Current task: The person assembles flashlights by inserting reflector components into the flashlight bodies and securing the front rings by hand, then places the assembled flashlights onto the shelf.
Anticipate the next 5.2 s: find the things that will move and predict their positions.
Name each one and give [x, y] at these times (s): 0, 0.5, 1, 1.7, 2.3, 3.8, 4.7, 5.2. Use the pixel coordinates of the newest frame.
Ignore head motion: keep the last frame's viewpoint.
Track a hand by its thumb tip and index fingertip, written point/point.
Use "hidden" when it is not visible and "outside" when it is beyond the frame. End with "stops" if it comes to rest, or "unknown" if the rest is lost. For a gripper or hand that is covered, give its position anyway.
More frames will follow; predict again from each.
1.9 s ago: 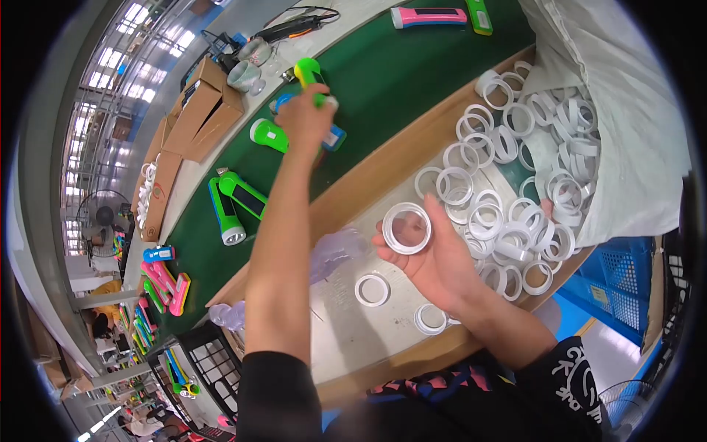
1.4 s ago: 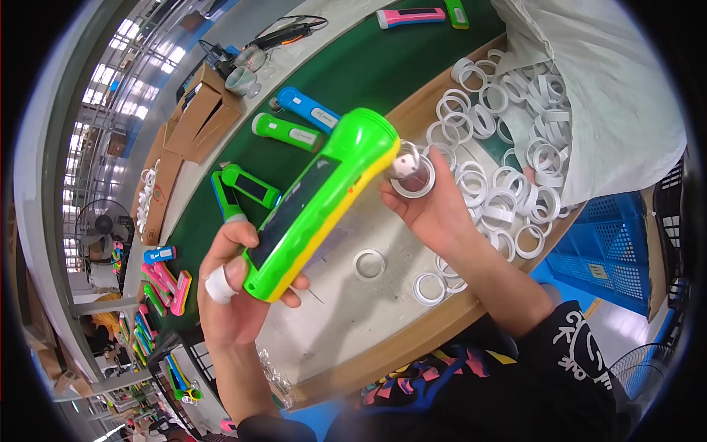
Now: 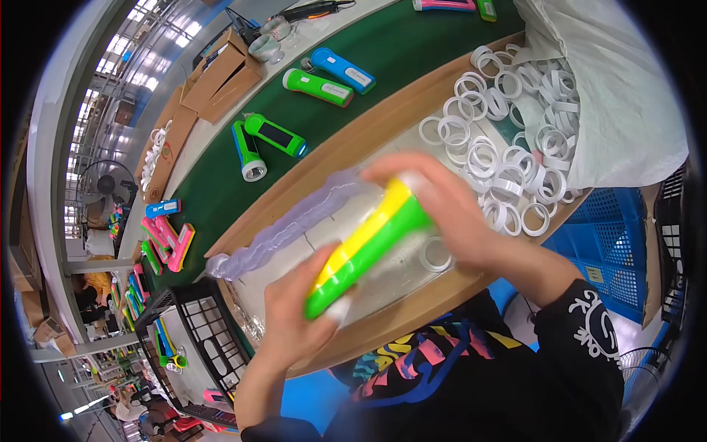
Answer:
yellow and green flashlight: [365, 245] [379, 220] [380, 234] [394, 266] [414, 265] [220, 184] stops
blue and green flashlight: [342, 70] [342, 70] [342, 70] [342, 70] [342, 70] [342, 70] [381, 43] [374, 43]
white plastic ring: [410, 182] [412, 185] [414, 188] [398, 200] [425, 218] [210, 160] stops
white plastic ring: hidden hidden hidden hidden hidden [409, 137] [446, 135] [450, 128]
left hand: [345, 305]/[341, 254] [335, 262]/[360, 225] [363, 272]/[357, 226] [388, 302]/[407, 271] [429, 296]/[407, 275] [366, 230]/[379, 197] [399, 53]/[392, 43] [380, 90]/[362, 67]
right hand: [410, 185]/[378, 177] [393, 166]/[378, 184] [398, 159]/[385, 189] [406, 188]/[387, 187] [435, 219]/[416, 211] [413, 153]/[417, 152] [466, 119]/[446, 127] [471, 116]/[443, 118]

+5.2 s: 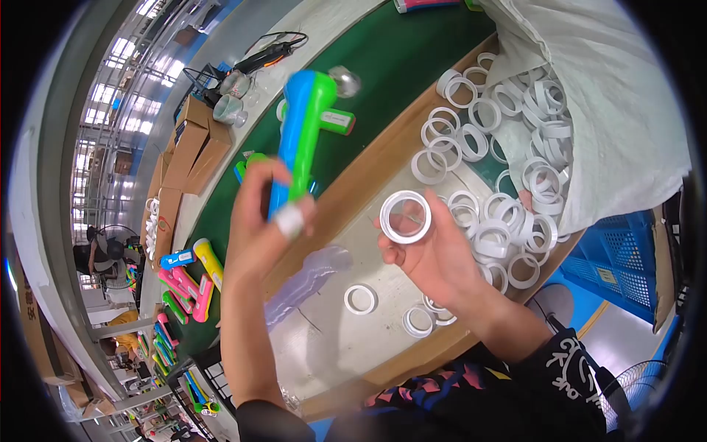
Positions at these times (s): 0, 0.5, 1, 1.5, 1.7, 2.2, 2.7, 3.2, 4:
blue and green flashlight: [296, 144] [326, 321] [328, 391] [337, 396] outside [328, 348] [340, 360] [339, 425] [327, 441]
white plastic ring: [405, 217] [392, 213] [404, 285] [391, 283] [387, 283] [377, 281] [389, 301] hidden hidden
left hand: [313, 204]/[291, 178] [314, 376]/[314, 348] [318, 418]/[305, 381] [328, 410]/[325, 405] outside/[328, 435] [303, 381]/[308, 378] [322, 396]/[300, 382] [346, 433]/[334, 415] outside/[331, 429]
right hand: [432, 192]/[396, 208] [402, 225]/[361, 227] [355, 403]/[310, 371] [327, 417]/[305, 388] outside [291, 331]/[287, 332] [299, 343]/[295, 347] outside/[287, 438] outside

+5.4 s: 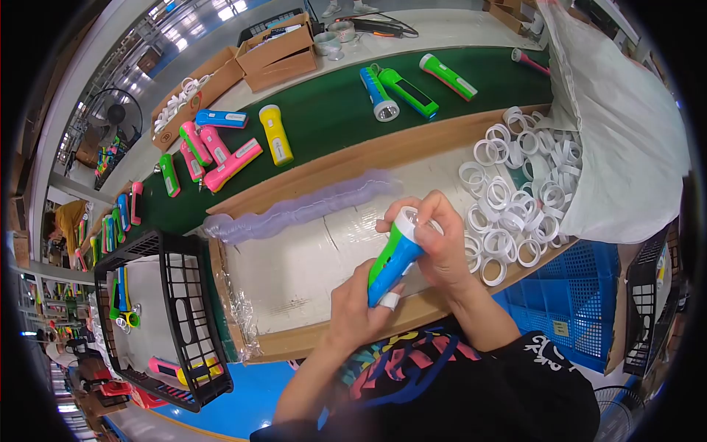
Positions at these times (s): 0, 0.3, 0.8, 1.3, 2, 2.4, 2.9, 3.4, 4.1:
blue and green flashlight: [393, 260] [395, 258] [358, 174] [346, 106] stops
blue and green flashlight: [409, 93] [409, 93] [409, 93] [409, 93] [431, 82] [448, 71] [384, 155] [375, 273] [375, 250]
white plastic ring: [411, 224] [406, 205] [367, 129] [344, 79] stops
white plastic ring: hidden hidden hidden [440, 177] [453, 159] [463, 158] [435, 176] [433, 232] [412, 221]
left hand: [400, 284]/[381, 259] [385, 270]/[398, 252] [346, 167]/[358, 182] [391, 199]/[398, 181] [450, 106]/[445, 90] [426, 92]/[422, 78] [332, 208]/[323, 183] [313, 326]/[335, 261] [330, 295]/[364, 257]
right hand: [420, 226]/[418, 221] [437, 182]/[401, 188] [453, 191]/[460, 173] [444, 192]/[449, 176] [452, 176]/[465, 134] [464, 166]/[484, 133] [439, 198]/[448, 151] [446, 258]/[437, 194] [399, 191]/[377, 201]

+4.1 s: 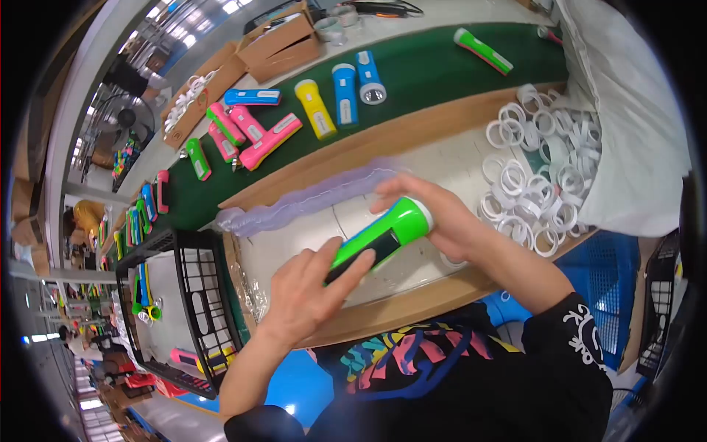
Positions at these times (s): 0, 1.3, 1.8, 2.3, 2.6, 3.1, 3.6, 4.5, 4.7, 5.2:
blue and green flashlight: [376, 243] [416, 250] [426, 244] [402, 199] [427, 72] [452, 64] stops
pink and yellow flashlight: [271, 141] [271, 141] [271, 141] [271, 141] [271, 141] [271, 141] [271, 141] [296, 92] [315, 72] [357, 101]
white plastic ring: [419, 210] [436, 195] [456, 203] [436, 143] [407, 80] [464, 40] stops
white plastic ring: [410, 215] [410, 215] [410, 215] [410, 215] [406, 214] [443, 158] [446, 162] [430, 171] [426, 173] [425, 185]
clear plastic lens: hidden hidden hidden hidden hidden hidden [398, 154] [431, 168] [427, 170] [428, 182]
left hand: [334, 288]/[365, 251] [407, 272]/[426, 256] [435, 275]/[419, 240] [386, 192]/[415, 204] [388, 104]/[386, 93] [387, 187]/[406, 172] [387, 159]/[392, 149] [301, 103]/[285, 90] [317, 80]/[309, 72] [343, 102]/[341, 93]
right hand: [401, 180]/[380, 191] [459, 184]/[433, 172] [462, 202]/[464, 193] [463, 203]/[468, 191] [411, 235]/[411, 211] [454, 148]/[442, 155] [463, 148]/[450, 161] [452, 153]/[428, 165] [445, 152]/[427, 168] [445, 159]/[415, 163]

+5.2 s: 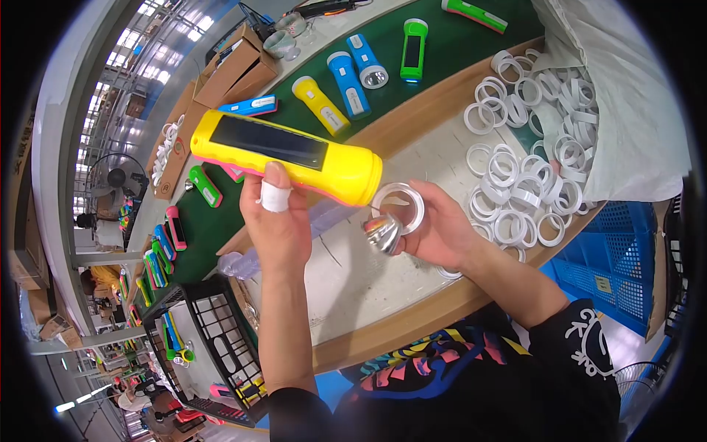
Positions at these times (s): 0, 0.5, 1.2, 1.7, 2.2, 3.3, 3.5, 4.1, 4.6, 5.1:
pink and yellow flashlight: [287, 155] [294, 234] [321, 280] [343, 274] [379, 270] [413, 238] [425, 260] [415, 236] [355, 91] [338, 97]
white plastic ring: [398, 208] [395, 217] [393, 215] [401, 200] [423, 198] [415, 191] [421, 203] [432, 192] [374, 56] [309, 84]
left hand: [271, 165]/[274, 145] [324, 265]/[262, 191] [363, 295]/[310, 255] [376, 301]/[323, 262] [355, 346]/[354, 299] [435, 280]/[417, 245] [438, 307]/[446, 272] [419, 267]/[407, 233] [356, 112]/[342, 81] [379, 168]/[384, 155]
right hand: [413, 177]/[380, 189] [401, 185]/[370, 204] [398, 195]/[366, 199] [399, 222]/[372, 193] [386, 265]/[372, 232] [426, 182]/[418, 171] [437, 190]/[425, 183] [453, 171]/[439, 169] [420, 225]/[414, 201] [416, 178]/[411, 158]

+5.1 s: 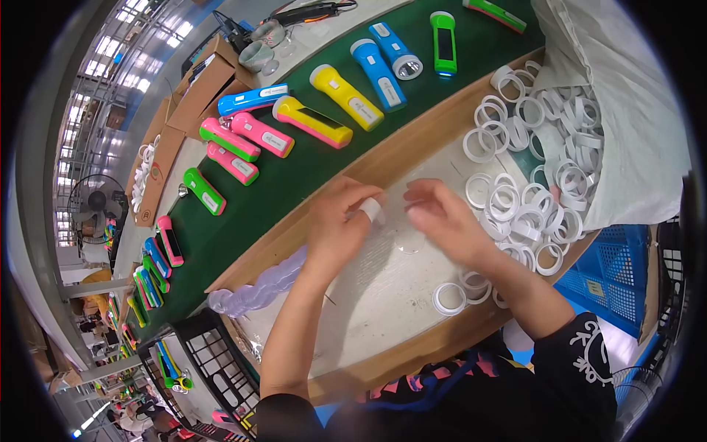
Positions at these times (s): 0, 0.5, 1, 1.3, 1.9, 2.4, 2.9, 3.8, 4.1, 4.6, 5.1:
blue and pink flashlight: [253, 98] [253, 98] [253, 98] [253, 98] [253, 98] [253, 98] [284, 76] [160, 233] [246, 361] [301, 401] [324, 376]
white plastic ring: hidden hidden [406, 203] [376, 240] [379, 269] [411, 231] [424, 219] [371, 289] [349, 307] [349, 315] [366, 325]
white plastic ring: hidden [467, 188] [444, 174] stops
clear plastic lens: hidden [280, 97] [378, 199] [351, 238] [375, 272] [411, 231] [424, 217] [371, 289] [349, 307] hidden hidden
left hand: [370, 211]/[375, 196] [268, 97]/[273, 92] [367, 198]/[367, 185] [349, 253]/[348, 238] [371, 277]/[370, 264] [392, 239]/[404, 217] [280, 87]/[279, 59] [173, 240]/[154, 214] [287, 410]/[231, 342] [340, 432]/[288, 418] [359, 407]/[309, 384]
right hand: [411, 225]/[405, 200] [479, 170]/[486, 161] [405, 218]/[408, 217] [385, 247]/[373, 248] [400, 238]/[352, 235] [427, 202]/[394, 208] [447, 190]/[412, 200] [393, 251]/[361, 270] [368, 274]/[333, 292] [359, 304]/[331, 294] [366, 336]/[337, 305]

